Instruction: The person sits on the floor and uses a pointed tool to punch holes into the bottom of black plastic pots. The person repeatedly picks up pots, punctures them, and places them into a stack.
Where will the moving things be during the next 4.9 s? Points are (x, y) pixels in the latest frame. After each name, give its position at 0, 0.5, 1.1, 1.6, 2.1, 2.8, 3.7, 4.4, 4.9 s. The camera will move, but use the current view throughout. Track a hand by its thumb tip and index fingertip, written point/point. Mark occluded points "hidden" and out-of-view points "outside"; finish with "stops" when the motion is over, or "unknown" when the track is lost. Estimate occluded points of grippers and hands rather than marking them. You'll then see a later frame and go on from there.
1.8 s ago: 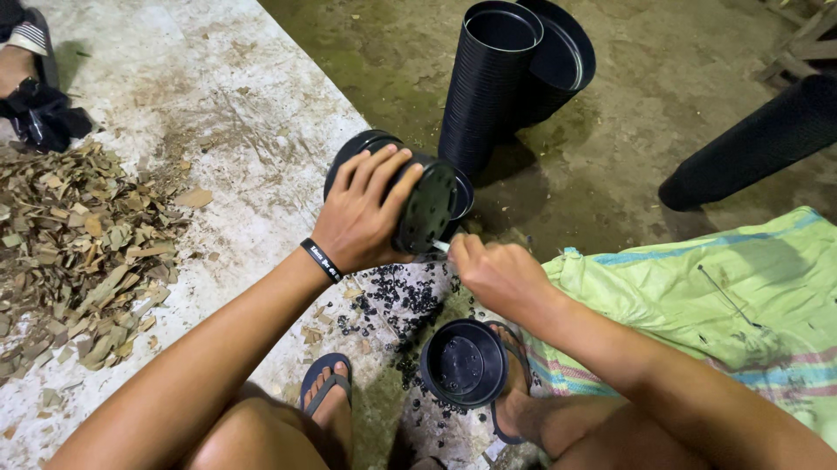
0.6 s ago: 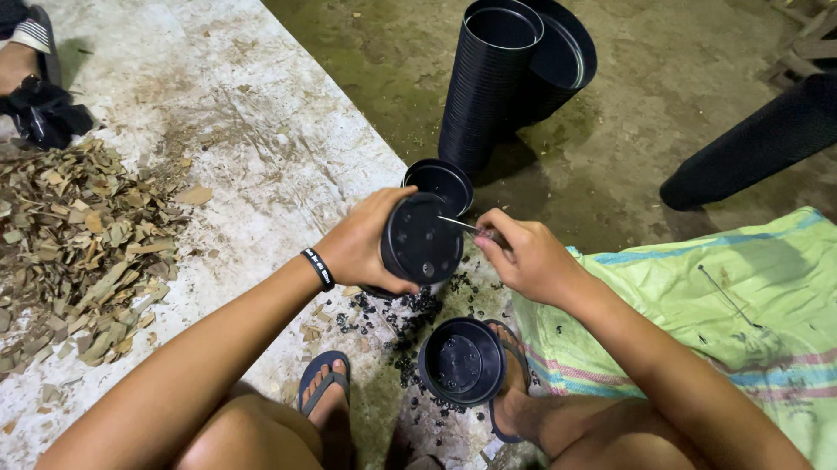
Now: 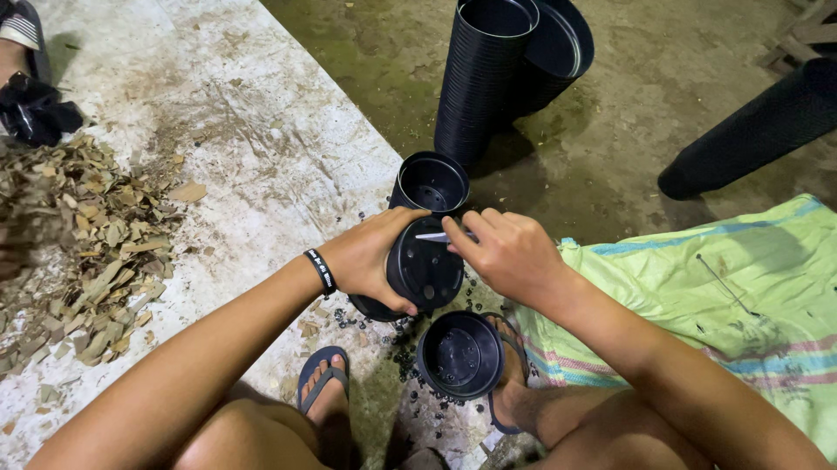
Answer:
black plastic pot: (416, 265) (410, 254) (399, 203) (404, 208) (404, 200) (414, 210) (410, 238) (411, 241) (416, 244)
small pointed knife: (447, 238) (444, 239) (450, 230) (443, 222) (447, 249) (444, 233) (482, 221) (472, 230) (466, 232)
left hand: (411, 313)/(429, 212) (410, 300)/(426, 209) (402, 256)/(446, 196) (402, 263)/(425, 176) (414, 231)/(437, 187) (413, 261)/(439, 191) (408, 285)/(413, 188) (407, 287)/(415, 191) (414, 289)/(420, 193)
right hand: (452, 252)/(448, 223) (449, 249)/(461, 226) (449, 234)/(452, 253) (465, 244)/(454, 215) (446, 235)/(434, 258) (445, 237)/(449, 251) (486, 234)/(493, 223) (480, 243)/(489, 231) (481, 240)/(474, 213)

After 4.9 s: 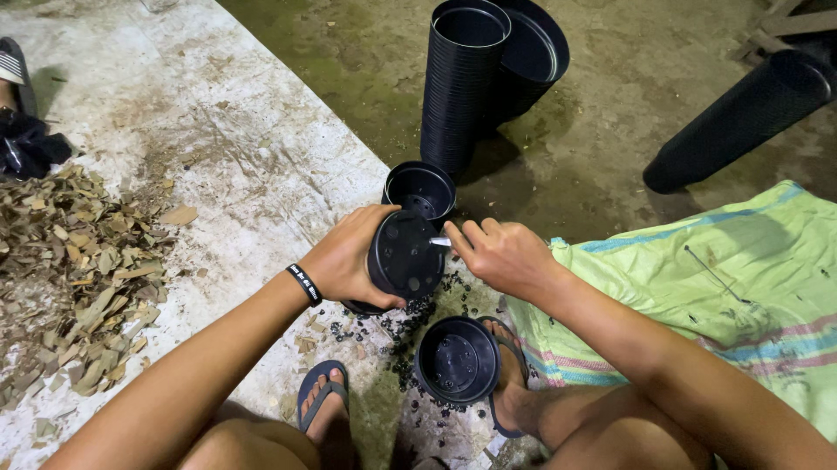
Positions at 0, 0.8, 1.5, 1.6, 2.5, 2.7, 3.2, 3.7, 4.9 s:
black plastic pot: (399, 257) (389, 235) (384, 228) (385, 232) (389, 224) (389, 231) (389, 227) (380, 230) (414, 169)
small pointed knife: (447, 243) (456, 240) (454, 233) (448, 236) (461, 233) (450, 229) (458, 231) (461, 228) (526, 175)
left hand: (400, 302)/(400, 207) (388, 289)/(409, 200) (382, 289)/(406, 201) (381, 290)/(406, 201) (389, 282)/(413, 205) (389, 290)/(408, 201) (390, 286)/(412, 204) (395, 276)/(373, 183) (459, 196)/(463, 166)
right hand: (463, 250)/(454, 224) (458, 234)/(463, 265) (456, 235)/(449, 231) (455, 235)/(448, 240) (466, 223)/(462, 250) (452, 234)/(450, 248) (461, 222)/(461, 241) (462, 239)/(469, 235) (527, 182)/(525, 196)

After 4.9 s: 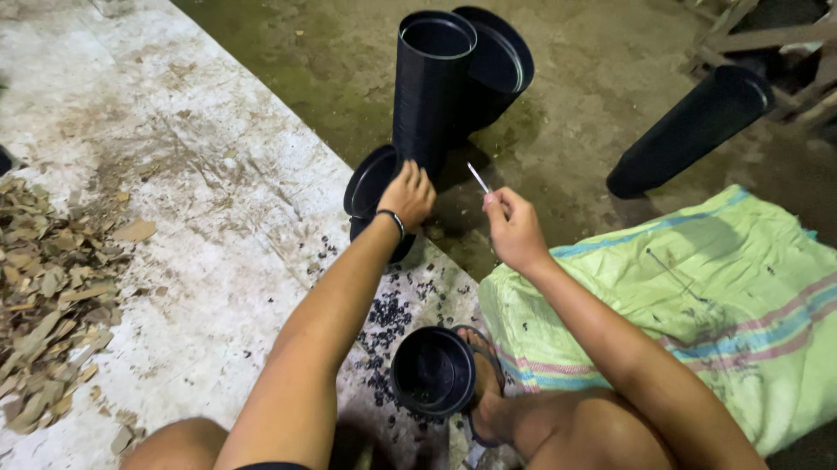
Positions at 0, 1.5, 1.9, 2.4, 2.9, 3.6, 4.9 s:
black plastic pot: (375, 185) (386, 205) stops
black plastic pot: (433, 371) (437, 369) (435, 372) (437, 375) (436, 343) (377, 263) (366, 283)
small pointed knife: (488, 191) (444, 203) (435, 203) (433, 201) (445, 199) (433, 265) (412, 273)
left hand: (426, 209)/(430, 179) (439, 422)/(440, 407) (409, 414)/(420, 404) (422, 423)/(420, 416) (406, 280)/(407, 286) (333, 218)/(338, 247) (363, 236)/(342, 250)
right hand: (489, 197)/(488, 211) (445, 209)/(448, 218) (434, 210)/(437, 217) (432, 206)/(436, 215) (446, 206)/(450, 211) (440, 278)/(446, 270) (421, 276)/(434, 263)

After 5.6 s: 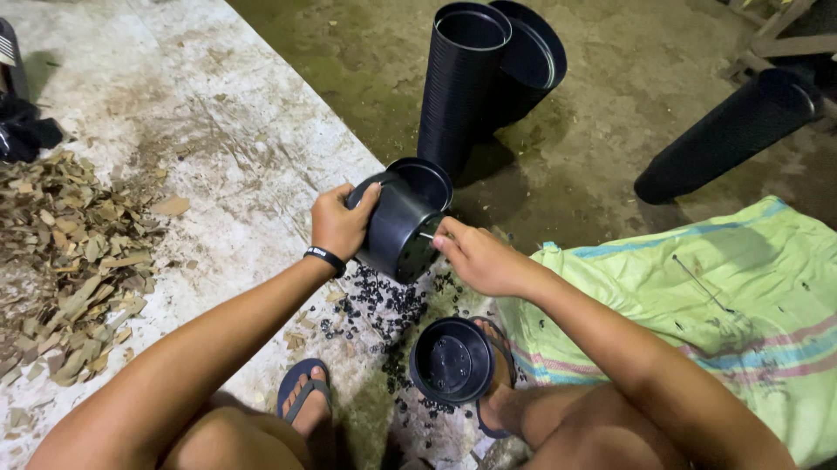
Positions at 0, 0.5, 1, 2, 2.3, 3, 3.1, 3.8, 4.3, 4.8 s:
black plastic pot: (395, 228) (389, 238) (394, 218) (395, 212) (387, 211) (372, 237) (372, 237) (378, 231) (381, 219) (372, 214)
small pointed knife: (433, 238) (428, 233) (433, 241) (428, 253) (432, 255) (451, 240) (445, 237) (441, 229) (445, 227) (438, 227)
left hand: (375, 187)/(365, 208) (365, 192)/(360, 217) (365, 173)/(351, 204) (373, 182)/(353, 204) (359, 182)/(350, 205) (330, 195)/(340, 216) (332, 194)/(342, 217) (345, 189)/(347, 216) (352, 175)/(348, 199) (335, 170)/(327, 201)
right hand: (439, 242)/(443, 249) (462, 251)/(443, 225) (439, 236)/(435, 257) (434, 243)/(431, 265) (441, 246)/(434, 273) (457, 249)/(456, 236) (453, 250)/(454, 235) (454, 240)/(456, 218) (449, 234)/(467, 236) (449, 228)/(451, 231)

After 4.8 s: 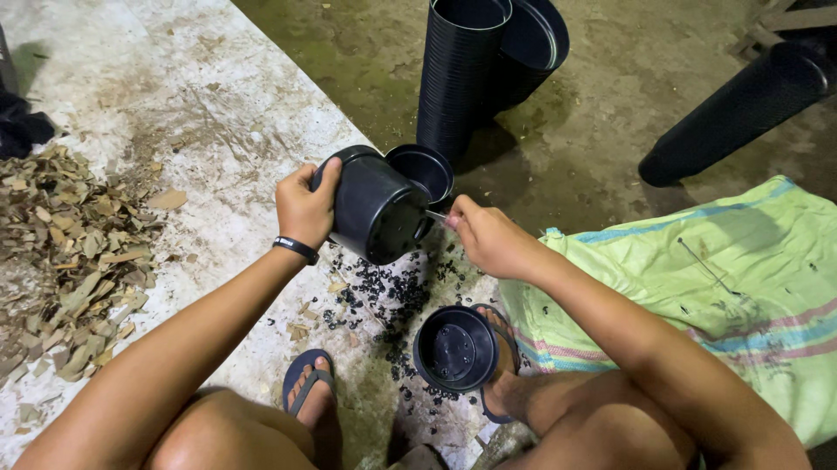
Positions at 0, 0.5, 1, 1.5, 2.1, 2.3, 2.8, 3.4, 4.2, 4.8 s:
black plastic pot: (374, 205) (365, 199) (377, 192) (381, 191) (373, 187) (375, 191) (390, 193) (368, 190) stops
small pointed knife: (442, 217) (435, 230) (435, 217) (448, 217) (447, 211) (445, 206) (447, 203) (431, 238) (425, 237) (432, 237)
left hand: (335, 160)/(328, 192) (331, 151)/(317, 186) (348, 159)/(330, 187) (343, 153)/(326, 188) (330, 154)/(325, 186) (334, 156)/(327, 190) (352, 158)/(336, 190) (309, 156)/(324, 183) (338, 158)/(332, 191) (328, 156)/(328, 187)
right hand: (453, 219)/(455, 221) (439, 218)/(432, 235) (440, 226)/(452, 234) (456, 203)/(444, 229) (451, 220)/(453, 220) (450, 213)/(453, 213) (453, 202)/(451, 225) (442, 249)/(447, 241) (429, 243)/(441, 242) (429, 245)/(437, 246)

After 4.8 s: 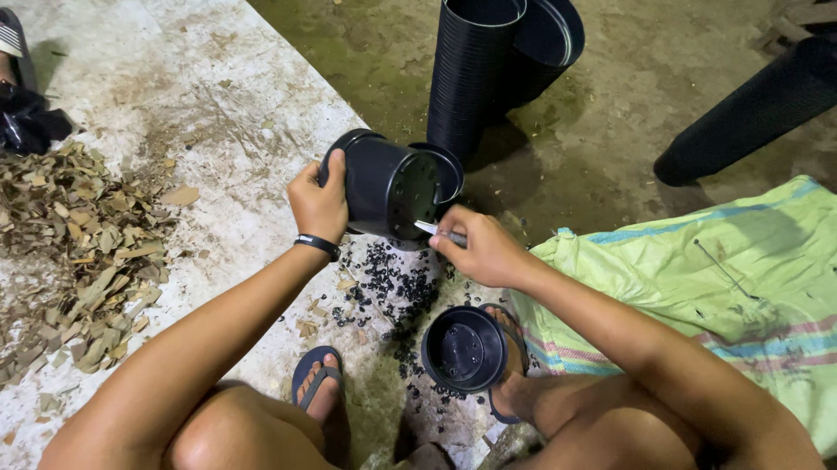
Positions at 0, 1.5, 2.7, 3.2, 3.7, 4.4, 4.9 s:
black plastic pot: (385, 185) (379, 157) (367, 171) (378, 164) (381, 160) (379, 160) (359, 171)
small pointed knife: (442, 234) (428, 221) (455, 228) (429, 237) (415, 250) (428, 243) (452, 233)
left hand: (339, 152)/(339, 183) (326, 123)/(314, 165) (302, 138)/(325, 157) (320, 125)/(313, 166) (334, 117)/(325, 152) (318, 129)/(317, 164) (287, 141)/(314, 152)
right hand: (440, 243)/(447, 243) (439, 224)/(432, 220) (454, 239)/(455, 233) (431, 239)/(423, 247) (418, 242)/(405, 257) (434, 240)/(423, 265) (455, 238)/(457, 253)

